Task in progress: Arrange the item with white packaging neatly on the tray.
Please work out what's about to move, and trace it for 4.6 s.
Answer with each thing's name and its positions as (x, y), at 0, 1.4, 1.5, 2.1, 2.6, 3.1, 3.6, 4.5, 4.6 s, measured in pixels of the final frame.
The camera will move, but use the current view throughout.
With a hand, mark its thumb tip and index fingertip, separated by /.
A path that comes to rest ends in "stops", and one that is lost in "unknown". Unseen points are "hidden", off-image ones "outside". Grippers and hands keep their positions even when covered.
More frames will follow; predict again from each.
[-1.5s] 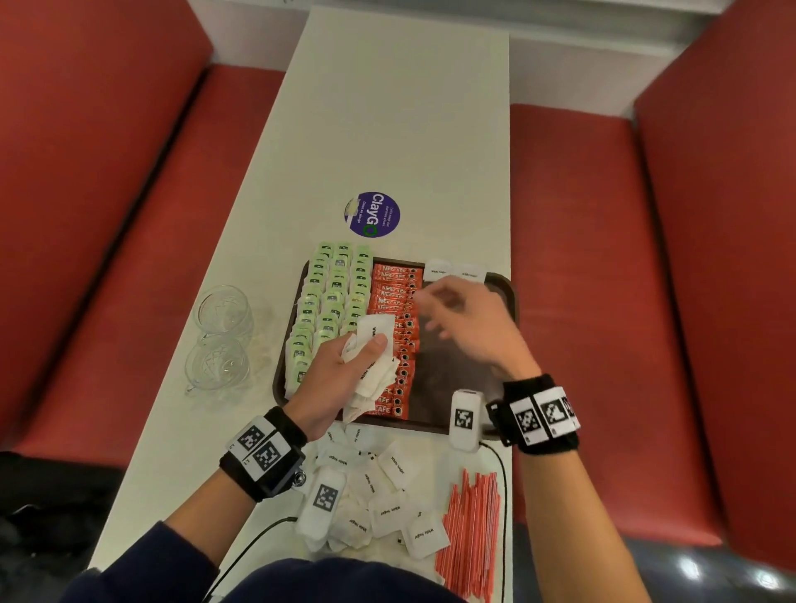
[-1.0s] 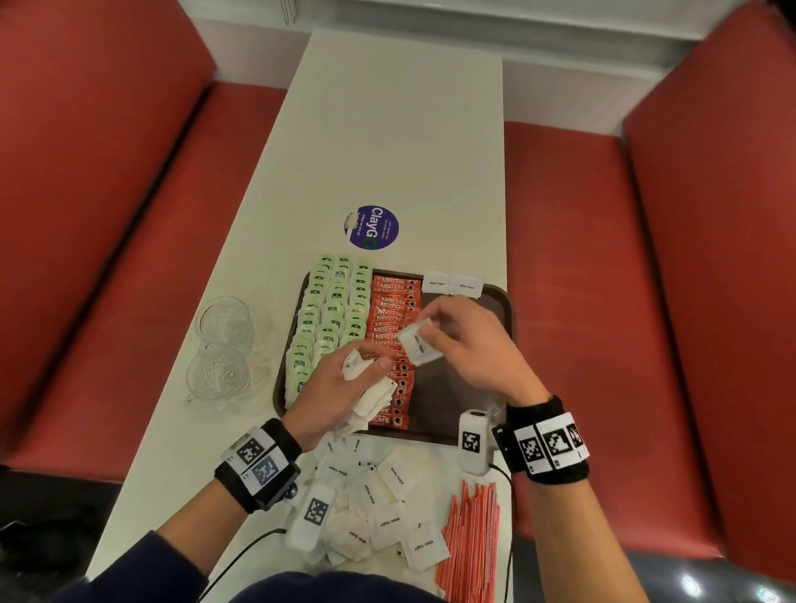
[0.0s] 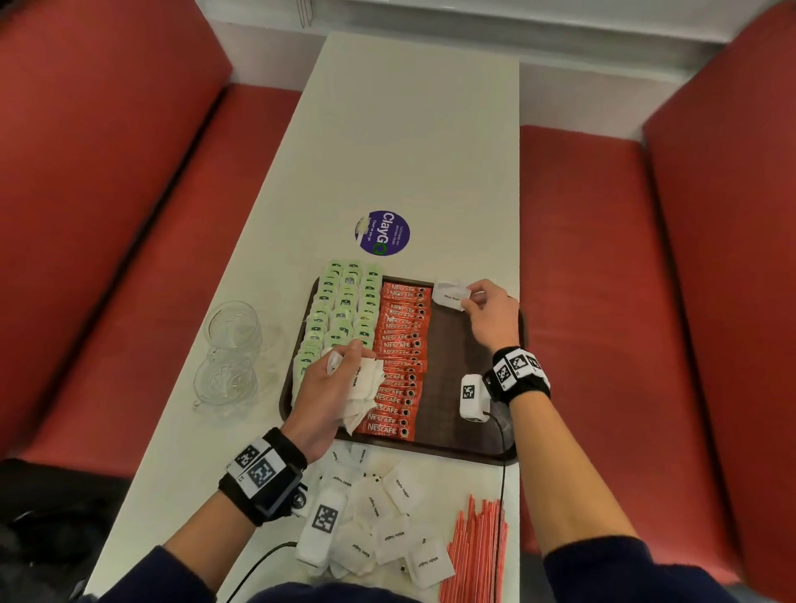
bunch of white sugar packets: (359, 388) (361, 379) (362, 379) (357, 381) (354, 385) (363, 384) (353, 364) (336, 384) (335, 385)
white sugar packet: hidden (398, 359) (400, 363) (491, 303) (480, 301) (477, 306) stops
white sugar packet: hidden hidden hidden hidden (360, 363) (382, 364) (399, 344) (450, 298) (449, 298)
left hand: (358, 342)/(375, 358) (391, 373)/(381, 354) (393, 377)/(385, 356) (373, 356)/(373, 353) (367, 369)/(366, 344) (388, 370)/(375, 346) (378, 343)/(378, 344) (342, 345)/(352, 350) (337, 347)/(348, 351)
right hand: (466, 302)/(467, 295) (413, 357)/(418, 352) (412, 369)/(419, 359) (500, 308)/(505, 304) (492, 302)/(503, 299) (397, 359)/(404, 353) (421, 363)/(422, 351) (461, 306)/(467, 298) (461, 306)/(467, 298)

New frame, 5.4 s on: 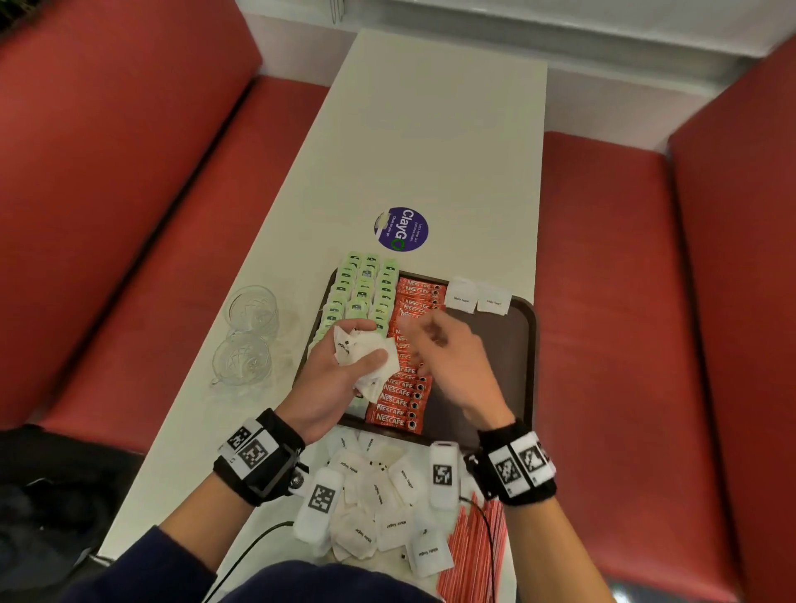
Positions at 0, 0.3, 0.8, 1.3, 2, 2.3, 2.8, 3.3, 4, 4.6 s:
bunch of white sugar packets: (367, 361) (363, 362) (360, 379) (375, 365) (367, 376) (370, 374) (381, 375) (383, 383) (383, 370) (366, 379)
white sugar packet: hidden (390, 357) (415, 364) (418, 341) (494, 304) stops
white sugar packet: hidden hidden hidden hidden hidden hidden (393, 358) (438, 358) (445, 332) (464, 303)
left hand: (383, 354)/(375, 327) (388, 354)/(376, 340) (383, 360)/(386, 354) (397, 346)/(395, 347) (378, 351)/(380, 346) (379, 360)/(380, 341) (395, 370)/(389, 343) (410, 371)/(404, 361) (402, 351)/(402, 351) (379, 364)/(377, 355)
right hand: (403, 317)/(408, 336) (392, 362)/(396, 359) (423, 347)/(421, 343) (427, 355)/(438, 343) (502, 314)/(513, 309) (502, 315)/(514, 310) (444, 312)/(447, 316) (438, 350)/(440, 352) (455, 344)/(459, 343) (478, 310)/(484, 308)

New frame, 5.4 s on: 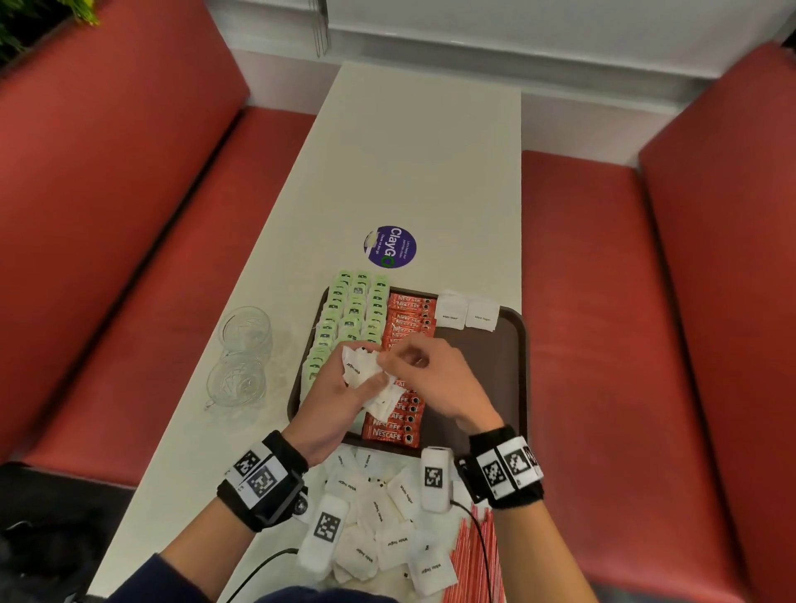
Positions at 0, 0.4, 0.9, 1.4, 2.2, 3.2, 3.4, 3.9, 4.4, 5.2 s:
bunch of white sugar packets: (371, 380) (376, 372) (378, 396) (372, 389) (363, 359) (364, 362) (374, 358) (345, 385) (345, 381) (370, 401)
white sugar packet: hidden (419, 360) (496, 328) (483, 317) (481, 327) stops
white sugar packet: hidden hidden hidden hidden (397, 384) (405, 372) (413, 367) (459, 326) (449, 322) (451, 329)
left hand: (385, 375)/(379, 350) (415, 377)/(402, 355) (395, 385)/(391, 370) (373, 404)/(376, 362) (381, 378)/(377, 335) (385, 347)/(389, 367) (397, 341)/(403, 353) (354, 375)/(351, 361) (354, 371)/(359, 361) (392, 395)/(380, 384)
right hand: (383, 352)/(389, 360) (436, 360)/(442, 359) (503, 335)/(515, 330) (493, 325)/(502, 322) (393, 385)/(401, 366) (417, 376)/(425, 375) (426, 367)/(428, 364) (470, 329)/(475, 325) (462, 323)/(472, 323) (398, 381)/(405, 379)

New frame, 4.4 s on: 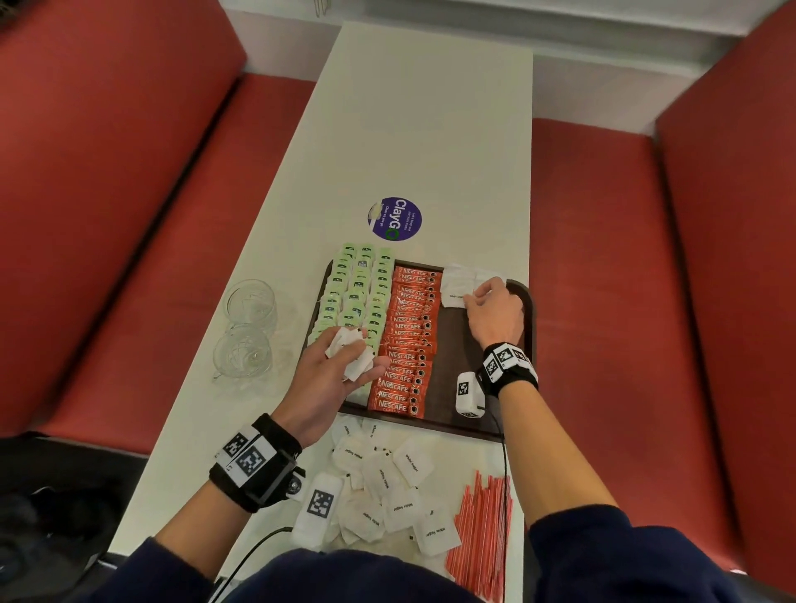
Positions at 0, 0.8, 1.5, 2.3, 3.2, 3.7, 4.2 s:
bunch of white sugar packets: (351, 353) (376, 372) hidden hidden hidden hidden hidden
white sugar packet: hidden (396, 362) (416, 353) (488, 300) stops
white sugar packet: hidden hidden (372, 354) (367, 363) (395, 363) (451, 325) (457, 306)
left hand: (359, 342)/(365, 333) (397, 366)/(386, 355) (402, 355)/(392, 345) (379, 362)/(383, 345) (408, 385)/(391, 326) (384, 351)/(381, 341) (347, 369)/(347, 365)
right hand: (468, 297)/(478, 296) (403, 352)/(410, 350) (427, 358)/(429, 346) (497, 305)/(503, 303) (404, 354)/(409, 353) (458, 333)/(471, 326) (466, 308)/(481, 303)

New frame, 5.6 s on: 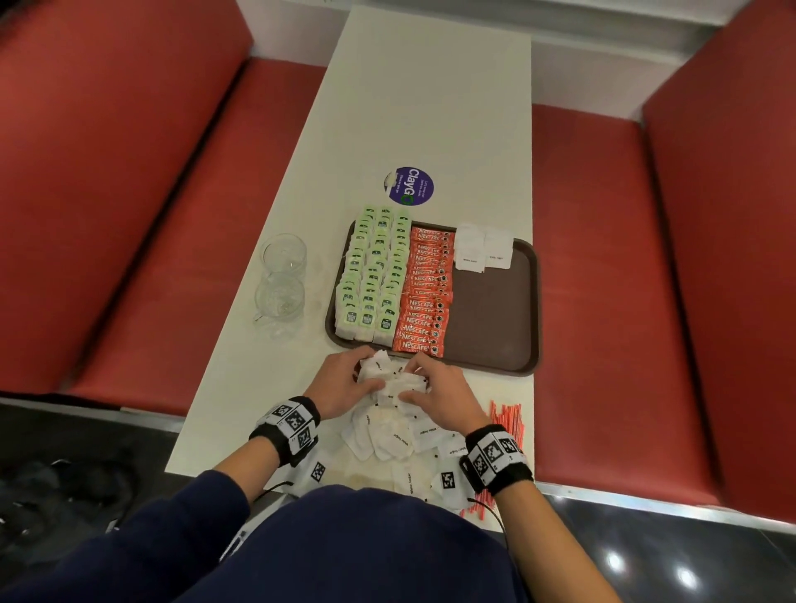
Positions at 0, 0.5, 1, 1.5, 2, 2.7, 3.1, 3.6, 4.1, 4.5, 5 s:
bunch of white sugar packets: (391, 377) (392, 351) (379, 342) (392, 319) (392, 311) (396, 311) (399, 305) (399, 305) (392, 306) (388, 304) (395, 298)
white sugar packet: hidden hidden (412, 343) (487, 277) (500, 262) (505, 253) (510, 244) stops
white sugar packet: hidden hidden hidden hidden hidden hidden (423, 294) (440, 292) (482, 268) (470, 263) (473, 255)
left hand: (384, 384)/(381, 364) (388, 340)/(394, 326) (399, 338)/(393, 322) (407, 312)/(393, 308) (405, 303)/(397, 296) (410, 302)/(399, 293) (420, 293)/(404, 286) (420, 297)/(409, 285) (413, 299)/(401, 284) (406, 298)/(397, 285) (415, 294)/(406, 282)
right hand: (398, 397)/(408, 379) (394, 361)/(404, 347) (417, 339)/(424, 334) (497, 286)/(500, 279) (511, 268)/(516, 264) (468, 268)/(473, 263) (432, 262)/(428, 268) (447, 290)/(451, 290) (487, 273)/(496, 269) (479, 270)/(488, 267) (466, 247)/(474, 249)

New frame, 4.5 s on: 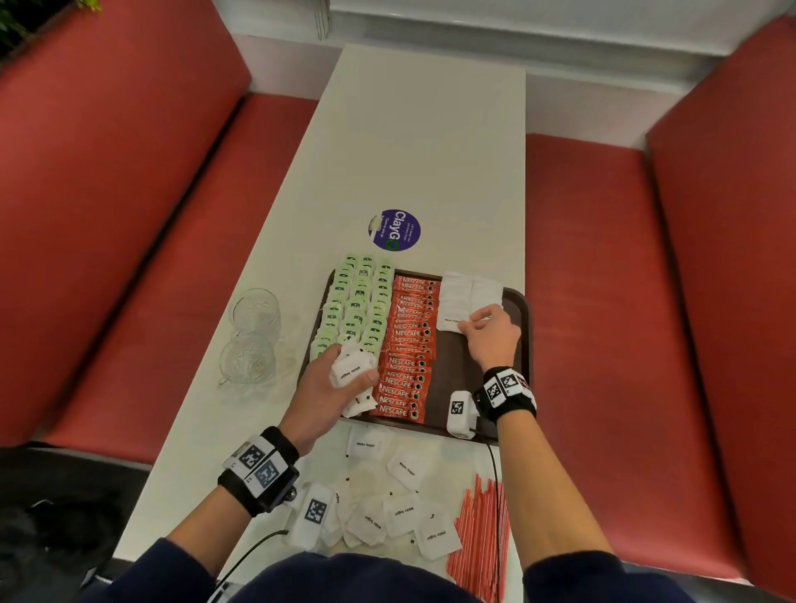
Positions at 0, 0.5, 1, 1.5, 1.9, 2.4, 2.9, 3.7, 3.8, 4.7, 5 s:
bunch of white sugar packets: (356, 377) (362, 372) (373, 378) (370, 367) (370, 365) (360, 373) (366, 374) (383, 402) (382, 398) (372, 381) (362, 382)
white sugar packet: hidden hidden (402, 363) (409, 353) (461, 334) (484, 322) stops
white sugar packet: hidden hidden hidden (366, 355) (366, 352) (355, 360) (361, 360) (419, 351) (420, 357) (457, 324) (455, 328)
left hand: (376, 371)/(368, 353) (384, 367)/(376, 352) (391, 366)/(388, 361) (389, 354)/(388, 346) (387, 352)/(388, 346) (377, 358)/(373, 356) (376, 351)/(375, 351) (403, 385)/(400, 390) (402, 380)/(401, 381) (381, 353)/(386, 357) (359, 355)/(373, 357)
right hand: (465, 325)/(475, 321) (447, 306)/(455, 308) (401, 351)/(405, 349) (419, 356)/(426, 355) (471, 337)/(478, 335) (496, 330)/(499, 329) (481, 328)/(496, 322) (418, 342)/(417, 331) (418, 345)/(426, 324) (469, 332)/(474, 329) (464, 332)/(471, 331)

